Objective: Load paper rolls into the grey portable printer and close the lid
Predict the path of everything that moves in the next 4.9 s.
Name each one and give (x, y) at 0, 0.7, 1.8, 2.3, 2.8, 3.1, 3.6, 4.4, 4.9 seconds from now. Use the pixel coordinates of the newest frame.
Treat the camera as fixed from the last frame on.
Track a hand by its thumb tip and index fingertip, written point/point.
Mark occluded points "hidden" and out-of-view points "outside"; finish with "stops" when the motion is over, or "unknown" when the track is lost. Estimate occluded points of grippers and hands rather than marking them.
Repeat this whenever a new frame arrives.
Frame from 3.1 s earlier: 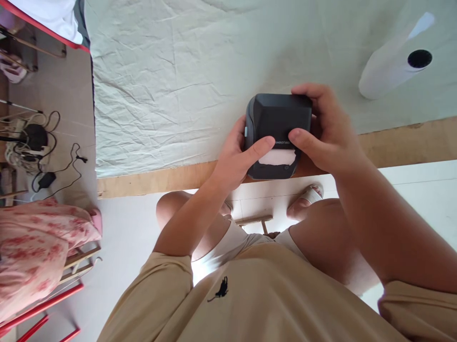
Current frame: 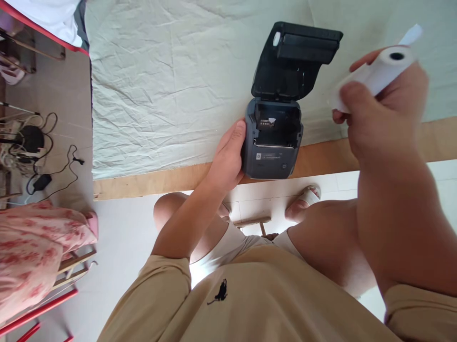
white paper roll with narrow core: (375, 76) (323, 98) stops
thin paper roll with wide black core: (383, 74) (383, 74) (372, 84) (371, 83) (372, 86) (281, 121) (273, 140) hidden hidden
left hand: (242, 109)/(262, 125) (245, 110)/(262, 122) (245, 112)/(264, 122) (244, 117)/(262, 122) (262, 115)/(269, 124) (265, 116)/(269, 124) (279, 148)/(260, 106) (271, 118)/(270, 123) (266, 126)/(270, 119)
right hand: (327, 83)/(348, 74) (364, 90)/(404, 42) (346, 111)/(359, 70) (346, 111)/(355, 63) (315, 119)/(357, 67) (290, 128)/(280, 128) (310, 123)/(318, 63) (278, 138)/(305, 132) (287, 139)/(307, 134)

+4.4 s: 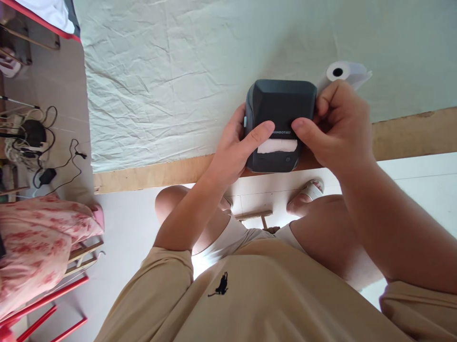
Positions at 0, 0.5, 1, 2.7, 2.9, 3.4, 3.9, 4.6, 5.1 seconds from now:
white paper roll with narrow core: (336, 76) (336, 76) (336, 76) (336, 76) (336, 76) (336, 76) (328, 91) (287, 104) (278, 123)
thin paper roll with wide black core: hidden hidden hidden hidden (430, 56) (404, 62) stops
left hand: (275, 104)/(273, 110) (269, 112)/(273, 106) (235, 90)/(268, 100) (234, 94)/(269, 112) (233, 95)/(265, 111) (236, 97)/(264, 113) (233, 95)/(260, 112) (268, 107)/(267, 114) (278, 138)/(258, 90)
right hand: (281, 127)/(311, 120) (292, 127)/(313, 123) (294, 122)/(307, 118) unknown

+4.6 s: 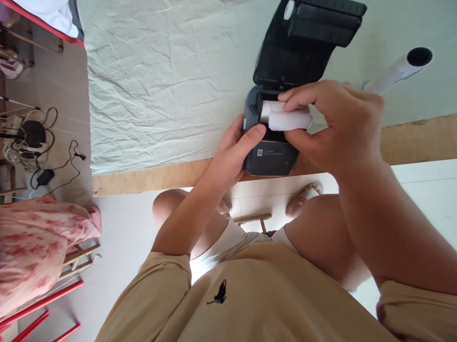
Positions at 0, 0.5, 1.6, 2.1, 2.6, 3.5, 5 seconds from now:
grey portable printer: (275, 126) (275, 125) (277, 125) (276, 124) (275, 125) (279, 125) (266, 117)
white paper roll with narrow core: (284, 115) (277, 130) hidden hidden hidden hidden hidden
left hand: (266, 114)/(266, 120) (276, 144)/(257, 97) (273, 123)/(265, 112) (276, 131)/(269, 115) (272, 129)/(269, 111) (269, 126)/(270, 117) (246, 106)/(250, 101)
right hand: (294, 122)/(280, 117) (292, 136)/(290, 133) (288, 135)/(286, 86) (282, 126)/(281, 85) (280, 108)/(283, 86) (275, 122)/(281, 84) (277, 144)/(294, 70)

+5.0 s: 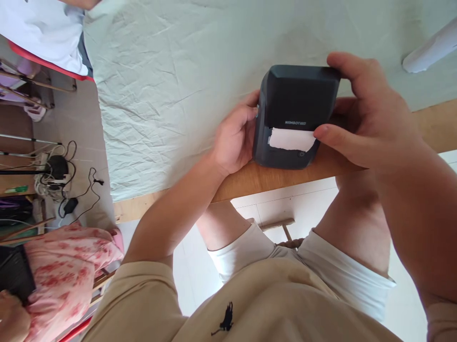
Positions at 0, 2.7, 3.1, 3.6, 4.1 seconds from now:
thin paper roll with wide black core: (432, 51) hidden (298, 107) (295, 118) hidden
left hand: (268, 106)/(276, 98) (283, 91)/(288, 96) (289, 86)/(291, 96) (297, 129)/(281, 70) (296, 119)/(283, 77)

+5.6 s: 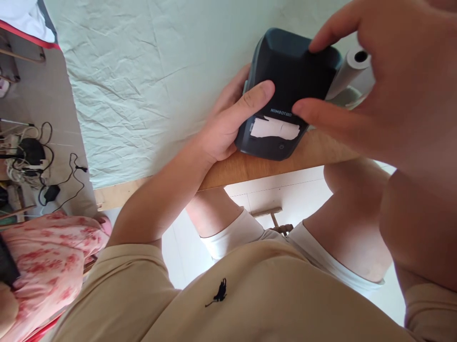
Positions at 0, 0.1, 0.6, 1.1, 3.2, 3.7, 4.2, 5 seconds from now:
grey portable printer: (286, 93) (281, 95) (281, 94) (281, 92) (279, 96) (278, 99) (281, 95) (281, 91)
white paper roll with narrow core: (353, 70) (353, 70) (353, 70) (353, 70) hidden (290, 94) (282, 100) hidden
left hand: (269, 61)/(281, 75) (263, 41)/(287, 86) (265, 48)/(262, 93) (244, 56)/(262, 87) (249, 68)/(274, 75) (252, 65)/(272, 79) (280, 110)/(269, 61) (266, 63)/(272, 54)
right hand: (281, 116)/(295, 54) (278, 126)/(289, 53) (285, 119)/(282, 59) (353, 11)/(331, 3) unknown

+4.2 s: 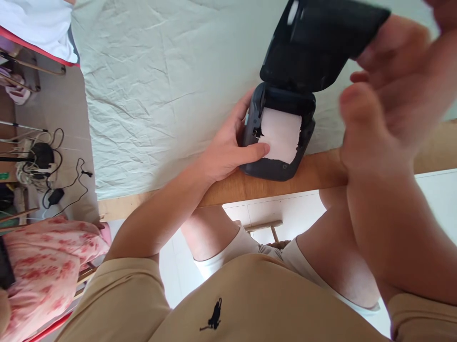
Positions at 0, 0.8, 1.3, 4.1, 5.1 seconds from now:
white paper roll with narrow core: (281, 131) hidden hidden hidden (338, 94)
thin paper roll with wide black core: (416, 73) (416, 73) (416, 73) (295, 104) hidden
left hand: (278, 141)/(269, 94) (266, 100)/(272, 91) (243, 101)/(267, 110) (251, 95)/(270, 115) (275, 139)/(265, 95)

